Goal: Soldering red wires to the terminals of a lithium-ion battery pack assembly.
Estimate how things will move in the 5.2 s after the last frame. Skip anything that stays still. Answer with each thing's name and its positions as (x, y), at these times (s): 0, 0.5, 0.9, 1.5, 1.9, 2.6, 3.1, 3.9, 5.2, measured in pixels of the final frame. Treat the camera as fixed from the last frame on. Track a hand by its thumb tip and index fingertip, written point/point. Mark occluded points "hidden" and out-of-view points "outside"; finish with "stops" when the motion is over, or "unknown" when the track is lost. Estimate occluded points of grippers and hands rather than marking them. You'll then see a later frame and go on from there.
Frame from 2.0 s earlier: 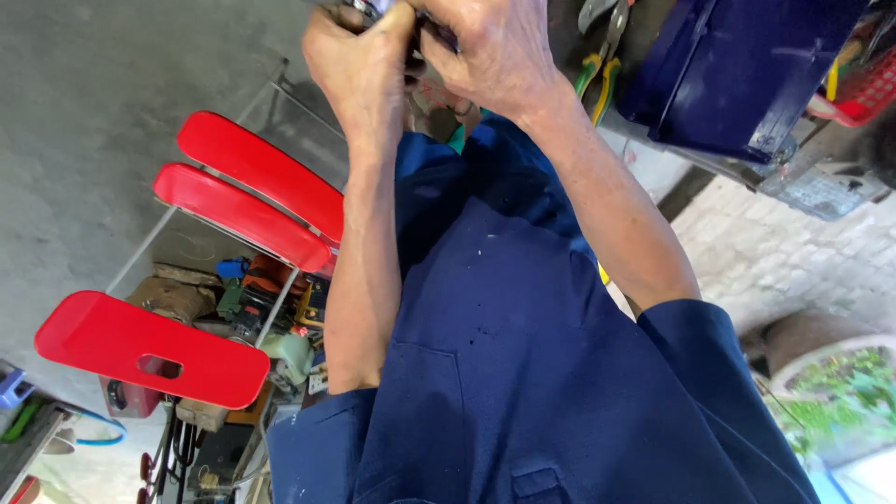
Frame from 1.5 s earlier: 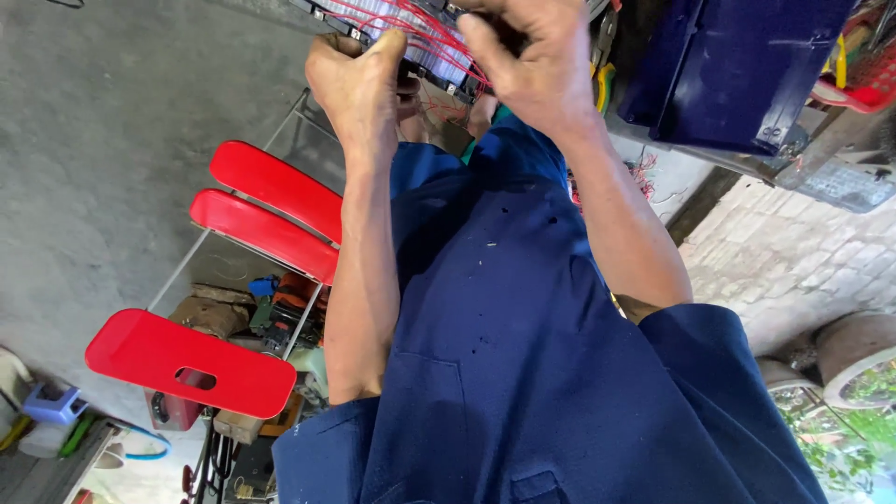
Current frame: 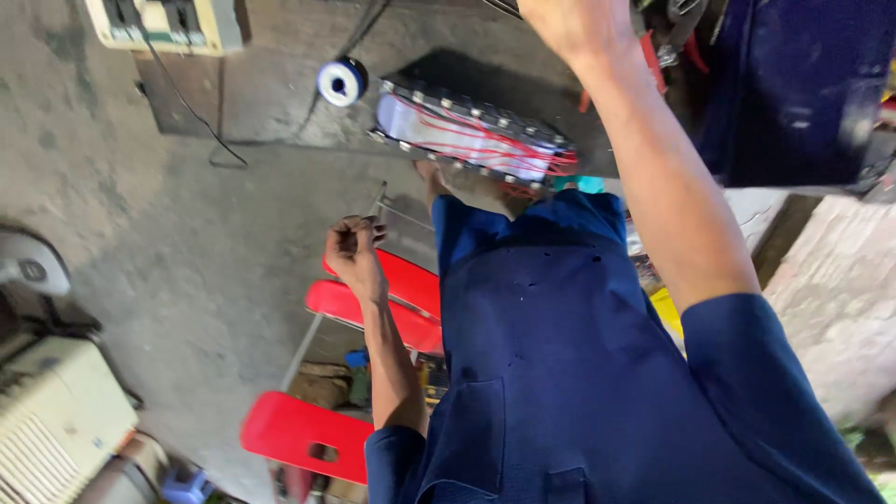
blue and green soldering iron: hidden (429, 13) (433, 292) (510, 310) (507, 303) (513, 297) (502, 288) (498, 273) (499, 274)
blue solder wire spool: (342, 81) (342, 81) (355, 98) (388, 257) (482, 315) (470, 306) (477, 253) (480, 246) (480, 244)
left hand: (362, 223)/(362, 223) (229, 110)/(227, 108) (367, 115)/(347, 67) (374, 223)/(376, 219) (469, 300)/(463, 300) (451, 286)/(445, 286) (464, 210)/(456, 219) (465, 205)/(459, 213) (464, 205)/(460, 212)

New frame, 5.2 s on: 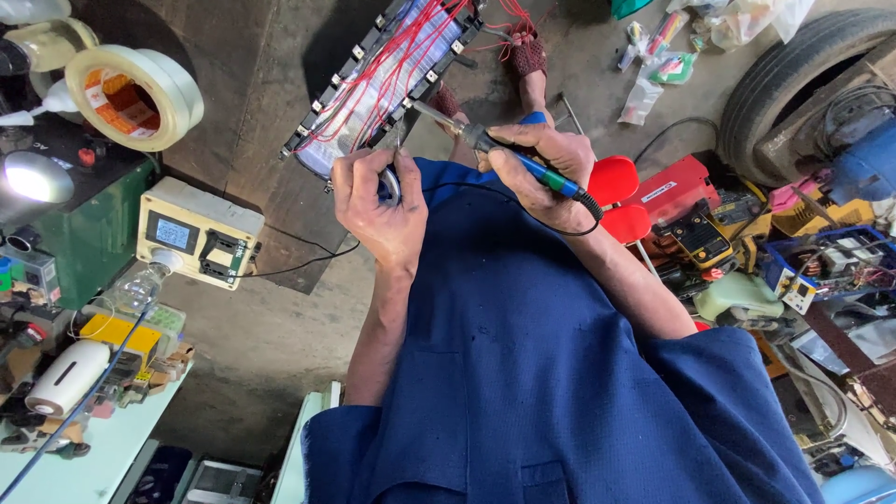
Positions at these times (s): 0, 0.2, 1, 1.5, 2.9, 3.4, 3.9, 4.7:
blue and green soldering iron: (507, 151) (507, 152) (503, 155) (503, 155) (498, 159) (518, 168) (498, 156) outside
blue solder wire spool: (389, 185) (389, 185) (389, 184) (389, 183) (388, 184) (379, 196) (469, 241) (289, 218)
left hand: (395, 147)/(397, 157) (394, 147)/(396, 157) (397, 144)/(398, 155) (396, 145)/(397, 156) (398, 145)/(399, 153) (391, 157)/(395, 166) (495, 247)/(490, 242) (278, 204)/(274, 206)
right hand: (491, 153)/(496, 132) (492, 152)/(498, 133) (484, 155)/(497, 138) (479, 154)/(497, 142) (484, 163)/(494, 139) (509, 171)/(512, 145) (444, 173)/(441, 152) outside

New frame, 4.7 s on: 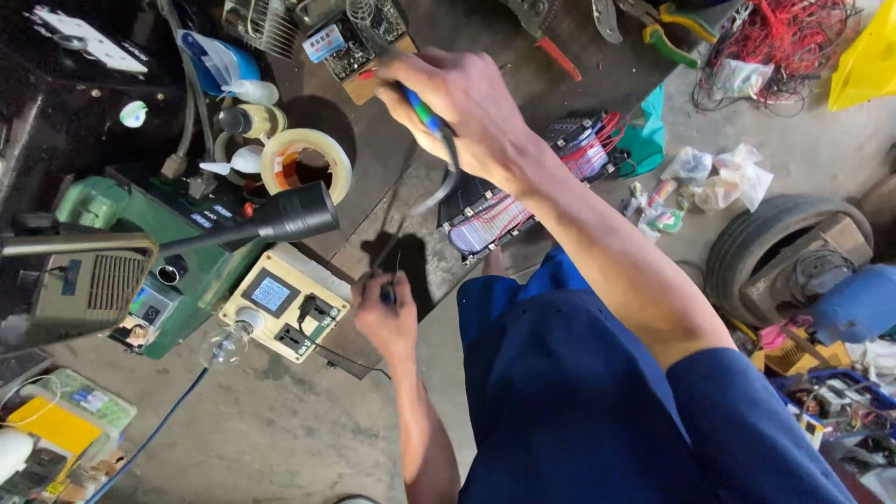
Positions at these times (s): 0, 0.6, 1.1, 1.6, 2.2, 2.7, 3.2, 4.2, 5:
blue and green soldering iron: (405, 88) (390, 80) (375, 72) stops
blue solder wire spool: (388, 294) (403, 228) (391, 252) stops
red battery lead wire: hidden hidden hidden hidden hidden hidden hidden (642, 135) (781, 80)
left hand: (399, 277)/(392, 279) (417, 202)/(395, 196) (432, 256)/(408, 247) (520, 299)/(506, 288) (563, 268)/(556, 257) (540, 274)/(536, 262) (542, 270)/(539, 257) (562, 258)/(553, 250) (648, 232)/(641, 216)

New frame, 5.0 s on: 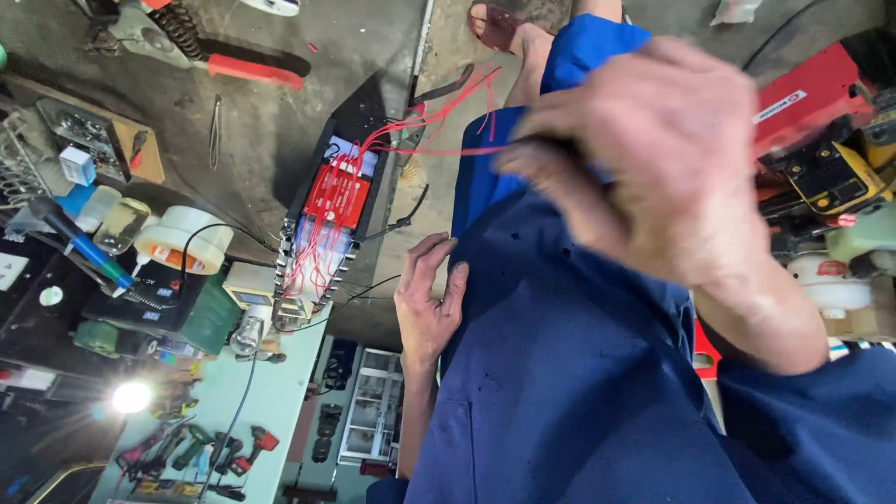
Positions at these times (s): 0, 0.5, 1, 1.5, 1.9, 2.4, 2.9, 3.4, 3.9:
red battery lead wire: (448, 151) (423, 221) (359, 279) (297, 288) (324, 265) (308, 279) (294, 301) (290, 302) (293, 285)
left hand: (462, 264)/(454, 241) (446, 298)/(458, 268) (362, 350)/(369, 336) (280, 344)/(290, 339) (281, 337)/(289, 334) (292, 320)/(288, 325) (301, 312)/(295, 316) (287, 315)/(287, 314) (271, 288)/(269, 285)
right hand: (496, 147)/(532, 138) (463, 297)/(496, 282) (398, 366)/(393, 358) (353, 222)/(355, 214) (390, 191)/(372, 179) (342, 221)/(338, 222) (312, 293)/(296, 303) (324, 280)/(281, 297) (337, 282)/(297, 286)

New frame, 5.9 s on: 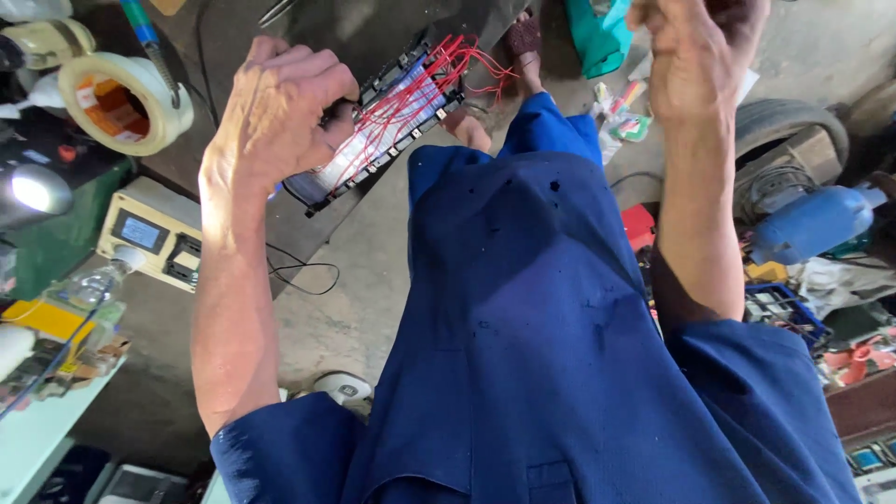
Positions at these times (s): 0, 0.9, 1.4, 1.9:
red battery lead wire: (392, 98) (460, 159) (473, 146) (477, 123)
left hand: (330, 101)/(338, 102) (458, 203)/(458, 207) (482, 183)/(482, 191) (479, 169)/(479, 168)

